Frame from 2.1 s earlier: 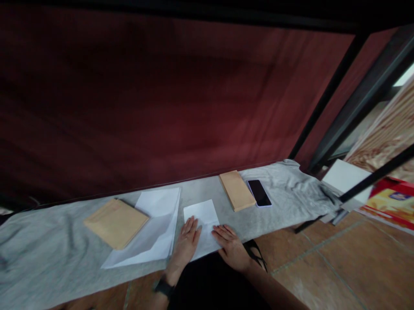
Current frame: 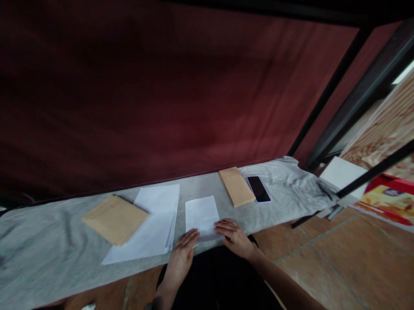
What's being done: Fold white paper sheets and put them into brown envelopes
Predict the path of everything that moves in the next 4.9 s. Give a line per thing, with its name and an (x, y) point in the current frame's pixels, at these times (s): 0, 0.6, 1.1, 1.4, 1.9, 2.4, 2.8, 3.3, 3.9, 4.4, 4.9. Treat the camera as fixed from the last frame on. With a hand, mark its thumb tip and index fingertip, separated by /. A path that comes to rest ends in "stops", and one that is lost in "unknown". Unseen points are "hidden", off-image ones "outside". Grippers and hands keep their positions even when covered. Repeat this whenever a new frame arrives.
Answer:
folded white paper sheet: (202, 219) (202, 215) (202, 212) stops
left hand: (193, 246)/(202, 235) (189, 227)/(188, 225) (190, 219)/(184, 210) (189, 214)/(185, 206) (189, 212)/(184, 204) (192, 212)/(190, 203) (205, 221)/(203, 209) (204, 220)/(203, 207) (201, 219)/(199, 207) (202, 222)/(198, 211) (200, 234)/(191, 222)
right hand: (223, 238)/(213, 232) (218, 220)/(218, 224) (218, 214)/(218, 209) (217, 210)/(217, 204) (217, 207)/(216, 201) (209, 214)/(207, 204) (209, 214)/(207, 204) (208, 214)/(207, 204) (214, 213)/(213, 203) (208, 229)/(207, 217) (217, 229)/(216, 216)

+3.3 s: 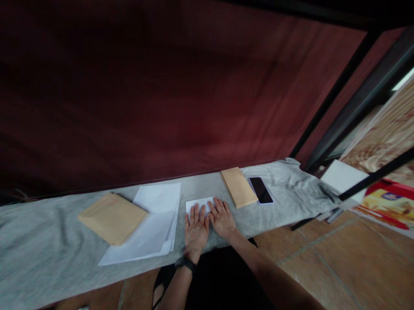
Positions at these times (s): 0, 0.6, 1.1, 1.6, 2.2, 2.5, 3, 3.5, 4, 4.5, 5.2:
left hand: (205, 220)/(204, 207) (203, 219)/(200, 207) (203, 222)/(199, 210) (201, 235)/(192, 222) (206, 224)/(204, 217) (203, 219)/(202, 207) (205, 215)/(201, 205) (204, 212)/(199, 202) (206, 218)/(207, 206) stops
right hand: (209, 214)/(208, 203) (216, 213)/(214, 203) (209, 229)/(208, 217) (219, 230)/(218, 216) (219, 226)/(217, 217) (209, 216)/(207, 207) (210, 211)/(209, 201) (211, 212)/(210, 201) (212, 212)/(210, 201) (213, 212)/(211, 201) (214, 230)/(211, 218)

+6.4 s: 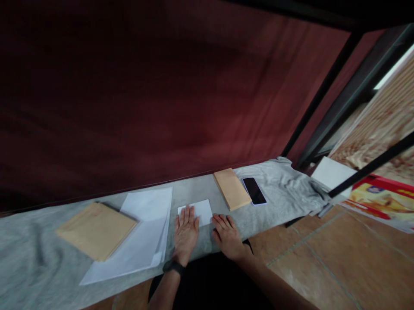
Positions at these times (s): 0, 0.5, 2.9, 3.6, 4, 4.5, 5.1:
left hand: (197, 220)/(193, 208) (195, 220)/(190, 209) (186, 223)/(176, 209) (201, 231)/(197, 218) (206, 242)/(197, 226) (200, 246)/(189, 230) (209, 239)/(206, 222)
right hand: (215, 230)/(211, 219) (201, 216)/(200, 205) (203, 228)/(200, 235) (205, 236)/(202, 222) (206, 237)/(203, 222) (216, 234)/(215, 218) (217, 231)/(214, 218)

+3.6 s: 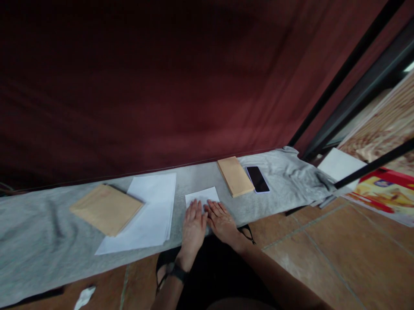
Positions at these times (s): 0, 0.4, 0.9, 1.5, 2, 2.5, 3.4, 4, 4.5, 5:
left hand: (203, 215)/(199, 202) (208, 225)/(199, 210) (202, 228)/(192, 213) (211, 222)/(208, 207) (210, 224)/(209, 208) (207, 221)/(206, 206) (197, 210)/(191, 198) (196, 208)/(192, 197) (203, 206)/(200, 195) (202, 205)/(195, 194)
right hand: (207, 220)/(205, 206) (208, 220)/(206, 207) (218, 218)/(217, 204) (219, 215)/(216, 204) (207, 214)/(204, 204) (209, 214)/(205, 203) (203, 206)/(204, 196) (205, 202)/(206, 192) (211, 202)/(212, 191) (210, 202)/(212, 191)

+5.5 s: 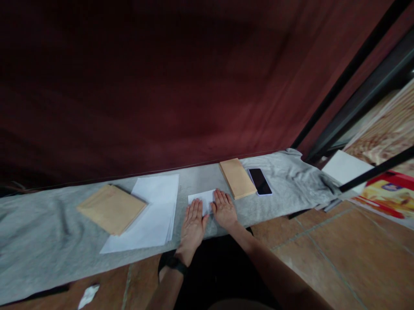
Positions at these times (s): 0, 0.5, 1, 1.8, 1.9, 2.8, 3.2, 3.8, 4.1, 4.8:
left hand: (205, 216)/(201, 202) (206, 223)/(205, 208) (208, 225)/(206, 209) (208, 228)/(201, 210) (207, 229)/(199, 212) (199, 228)/(196, 212) (201, 223)/(199, 207) (203, 214)/(202, 201) (197, 214)/(193, 201) (203, 208)/(202, 197)
right hand: (212, 204)/(214, 192) (210, 209)/(208, 199) (213, 223)/(211, 209) (223, 223)/(221, 208) (224, 222)/(221, 208) (213, 222)/(211, 208) (216, 217)/(214, 204) (206, 211)/(205, 199) (210, 210)/(210, 197) (203, 204)/(201, 195)

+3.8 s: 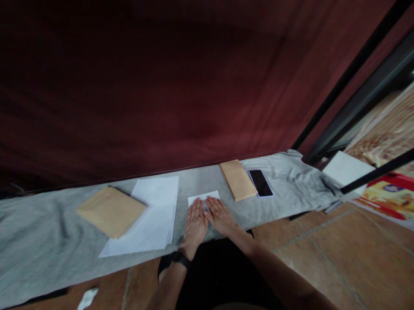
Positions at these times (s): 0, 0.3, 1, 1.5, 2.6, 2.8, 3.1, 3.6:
folded white paper sheet: (204, 204) (204, 206) (204, 204) (204, 205) (206, 206) (206, 206) (205, 205) (192, 199)
left hand: (203, 216)/(202, 203) (197, 216)/(194, 203) (203, 210)/(203, 199) (201, 211)/(194, 200) (205, 221)/(209, 210) (204, 220)/(207, 209) (202, 218)/(204, 208) (196, 207)/(194, 207)
right hand: (206, 214)/(206, 201) (211, 212)/(210, 200) (203, 206)/(201, 197) (212, 206)/(212, 194) (214, 207)/(216, 194) (215, 207)/(216, 195) (219, 204)/(217, 195) (221, 205)/(219, 193)

